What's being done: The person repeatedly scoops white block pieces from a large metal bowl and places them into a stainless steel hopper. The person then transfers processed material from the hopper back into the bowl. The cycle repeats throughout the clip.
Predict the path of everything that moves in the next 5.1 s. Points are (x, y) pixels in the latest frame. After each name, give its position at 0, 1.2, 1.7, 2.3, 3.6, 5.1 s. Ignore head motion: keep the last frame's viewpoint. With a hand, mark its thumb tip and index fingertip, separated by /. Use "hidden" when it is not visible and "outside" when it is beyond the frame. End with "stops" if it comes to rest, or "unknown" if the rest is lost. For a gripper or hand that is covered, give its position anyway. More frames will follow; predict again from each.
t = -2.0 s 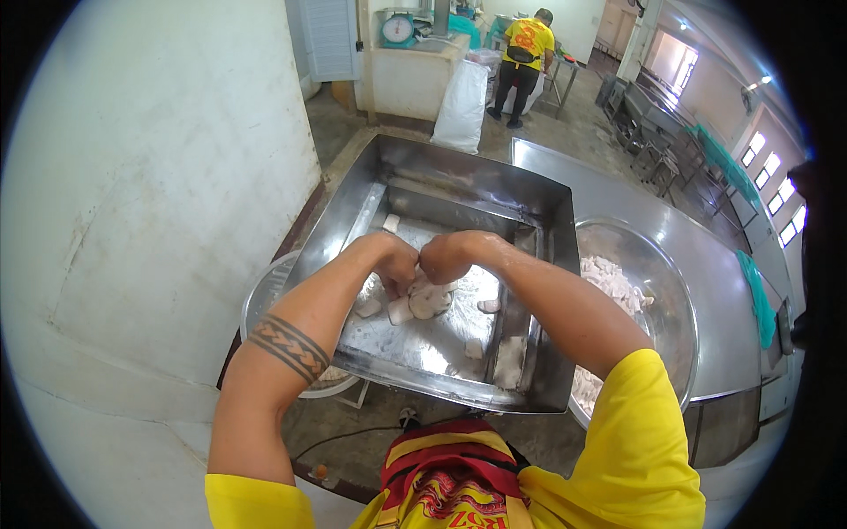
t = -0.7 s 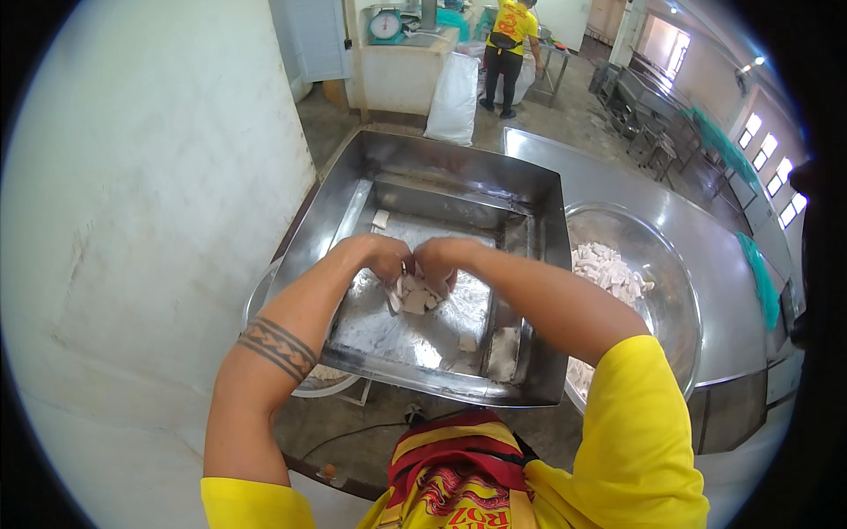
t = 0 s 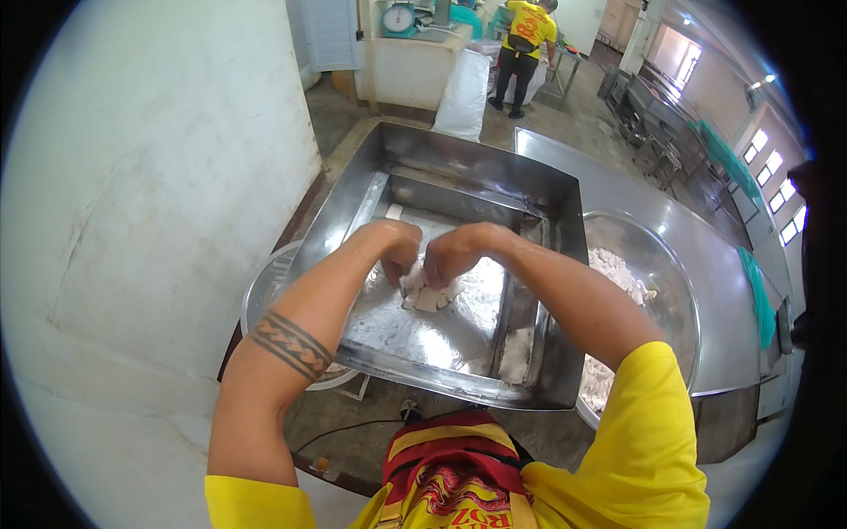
bunch of white fat pieces: (429, 291) (425, 281) (445, 284) (445, 284) (445, 284) hidden
bunch of white fat pieces: hidden hidden (568, 369) (555, 375) (668, 286) (398, 280)
left hand: (400, 274)/(398, 271) (405, 264)/(411, 253) (624, 219)/(618, 214) (578, 342)/(544, 327) (687, 271)/(675, 272) (401, 203)/(405, 199)
right hand: (444, 289)/(443, 288) (495, 215)/(479, 202) (621, 344)/(618, 353) (595, 360)/(569, 372) (695, 274)/(676, 258) (408, 298)/(390, 286)

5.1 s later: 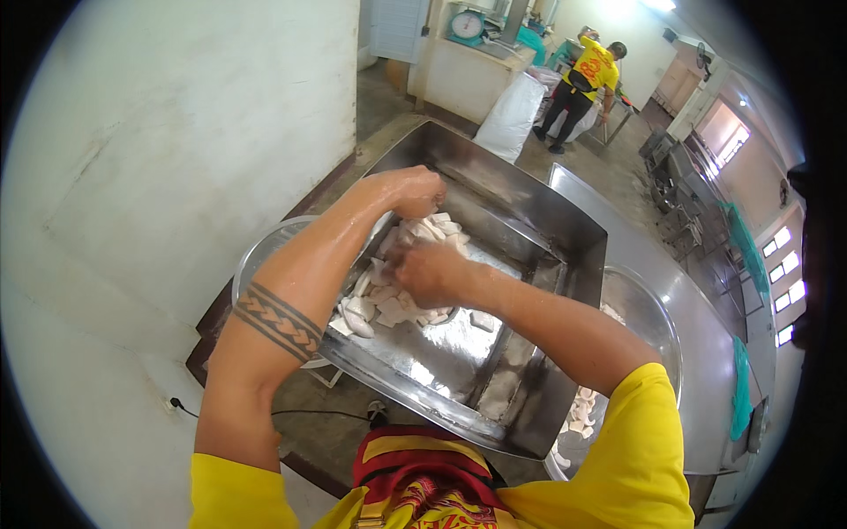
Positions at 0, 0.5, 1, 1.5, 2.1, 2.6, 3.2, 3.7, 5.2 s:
bunch of white fat pieces: (404, 284) (420, 275) (443, 265) (443, 283) (448, 268) (446, 284) (456, 271) (444, 272) (435, 288)
left hand: (427, 209)/(432, 205) (431, 224)/(436, 214) (447, 189)/(451, 179) (438, 203)/(444, 191) (431, 205)/(434, 198) (433, 207)/(433, 199) (433, 208)/(432, 199) (431, 212)/(433, 204) (414, 266)/(435, 265)
right hand: (409, 305)/(394, 288) (452, 287)/(444, 289) (402, 317)/(387, 302) (456, 296)/(438, 296) (420, 299)/(397, 277) (442, 305)/(439, 303) (411, 332)/(398, 323) (449, 313)/(432, 267) (452, 274)/(439, 242)

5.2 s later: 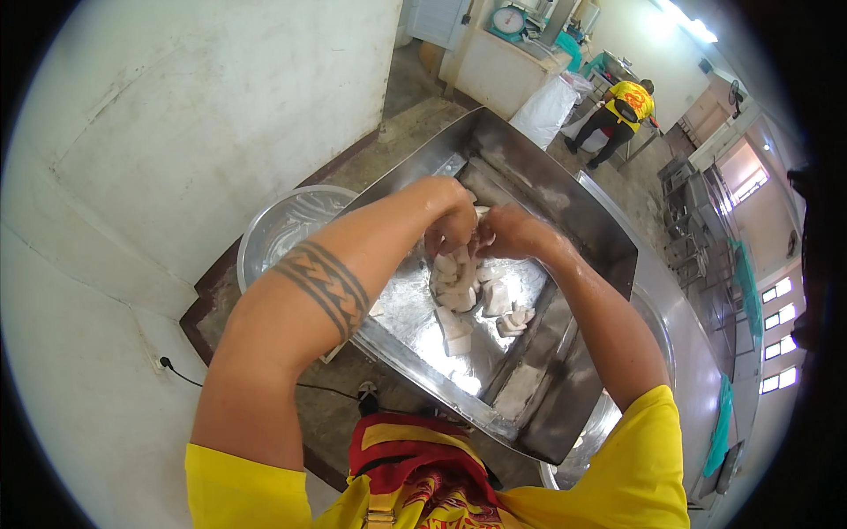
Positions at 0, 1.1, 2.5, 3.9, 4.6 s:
bunch of white fat pieces: (461, 278) (456, 285) (469, 283) (446, 285) (451, 293)
left hand: (444, 252)/(463, 254) (447, 203)/(447, 209) (427, 258)/(422, 248) (434, 237)/(443, 235) (430, 245)/(422, 231)
right hand: (479, 266)/(469, 231) (437, 280)/(417, 247) (485, 314)/(492, 294) (481, 285)/(465, 259) (476, 308)/(472, 306)

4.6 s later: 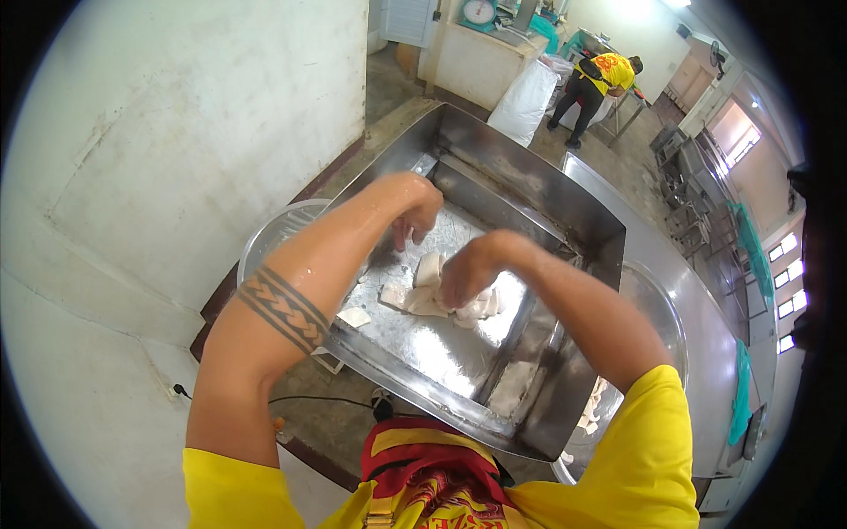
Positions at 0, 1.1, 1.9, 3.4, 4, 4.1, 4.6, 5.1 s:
bunch of white fat pieces: (439, 294) (447, 303) (448, 305) (451, 288) (434, 310) (424, 292) hidden hidden
left hand: (412, 248)/(404, 235) (427, 237)/(422, 220) (427, 226)/(424, 217) (434, 243)/(431, 235) (429, 317)/(451, 302) (419, 305)/(437, 297) (667, 212)/(654, 210) (596, 312)/(585, 303)
right hand: (465, 306)/(463, 304) (445, 286)/(448, 274) (440, 318)/(424, 312) (472, 315)/(475, 281) (655, 278)/(645, 266) (661, 314)/(656, 308) (632, 358)/(635, 356) (615, 337)/(621, 330)

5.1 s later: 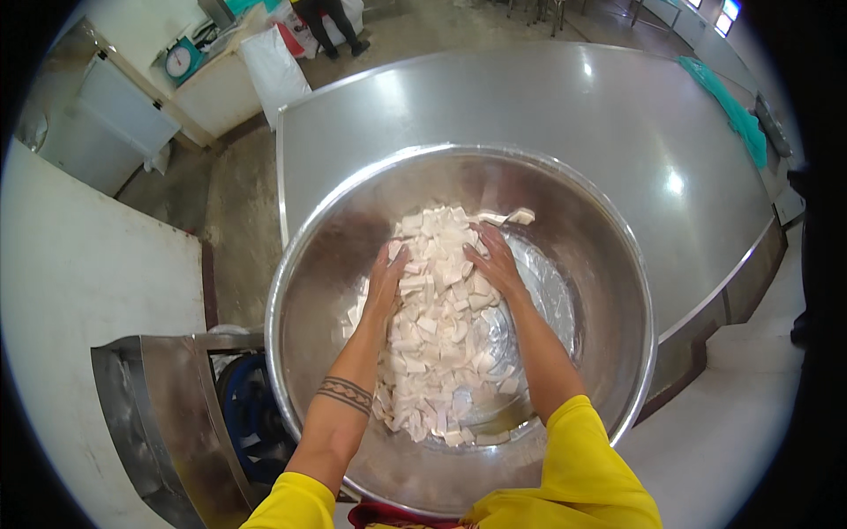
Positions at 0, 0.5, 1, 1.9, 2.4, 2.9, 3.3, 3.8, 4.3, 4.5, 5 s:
bunch of white fat pieces: (437, 262) (429, 314) (433, 271) (66, 340) (194, 402) (211, 406) (213, 393) (217, 396) (220, 389) (215, 397) (214, 396)
left hand: (404, 253)/(398, 244) (398, 295)/(412, 283) (386, 262)/(419, 244) (26, 313)/(35, 292) (160, 377)/(160, 359) (150, 377)/(155, 366) (153, 380)/(158, 371) (154, 377)/(156, 363) (158, 380)/(158, 362) (153, 377)/(156, 360) (150, 378)/(154, 362)
right hand: (466, 248)/(472, 227) (448, 296)/(445, 277) (453, 278)/(457, 243) unknown

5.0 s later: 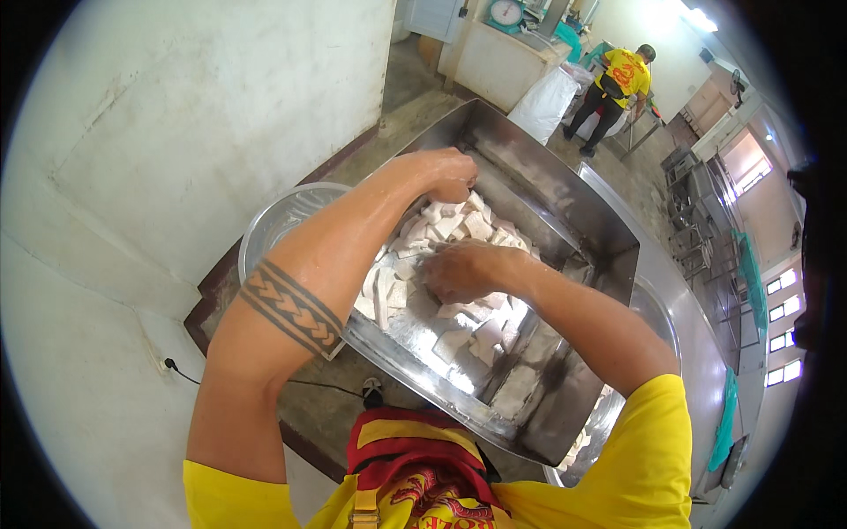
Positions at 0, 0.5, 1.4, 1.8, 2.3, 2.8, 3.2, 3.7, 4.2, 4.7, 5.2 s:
bunch of white fat pieces: (453, 271) (450, 270) (464, 262) (467, 266) (458, 272) (452, 277) (455, 273) (453, 271) (458, 282) (463, 284) (465, 286)
left hand: (454, 194)/(461, 188) (455, 196)/(460, 191) (453, 198)/(457, 191) (454, 200)/(459, 195) (454, 198)/(461, 195) (453, 198)/(459, 192) (452, 198)/(457, 193) (450, 201)/(457, 195) (445, 200)/(454, 192) (445, 221)/(451, 212) (451, 203)/(463, 187)
right hand: (447, 301)/(433, 287) (455, 298)/(449, 293) (474, 299)/(455, 305) (497, 291)/(486, 240) (474, 272)/(476, 251) (460, 259)/(459, 253) (471, 293)/(466, 278) (468, 288)/(465, 290) (453, 287)/(428, 265) (468, 290)/(466, 290) (467, 272)/(450, 234)

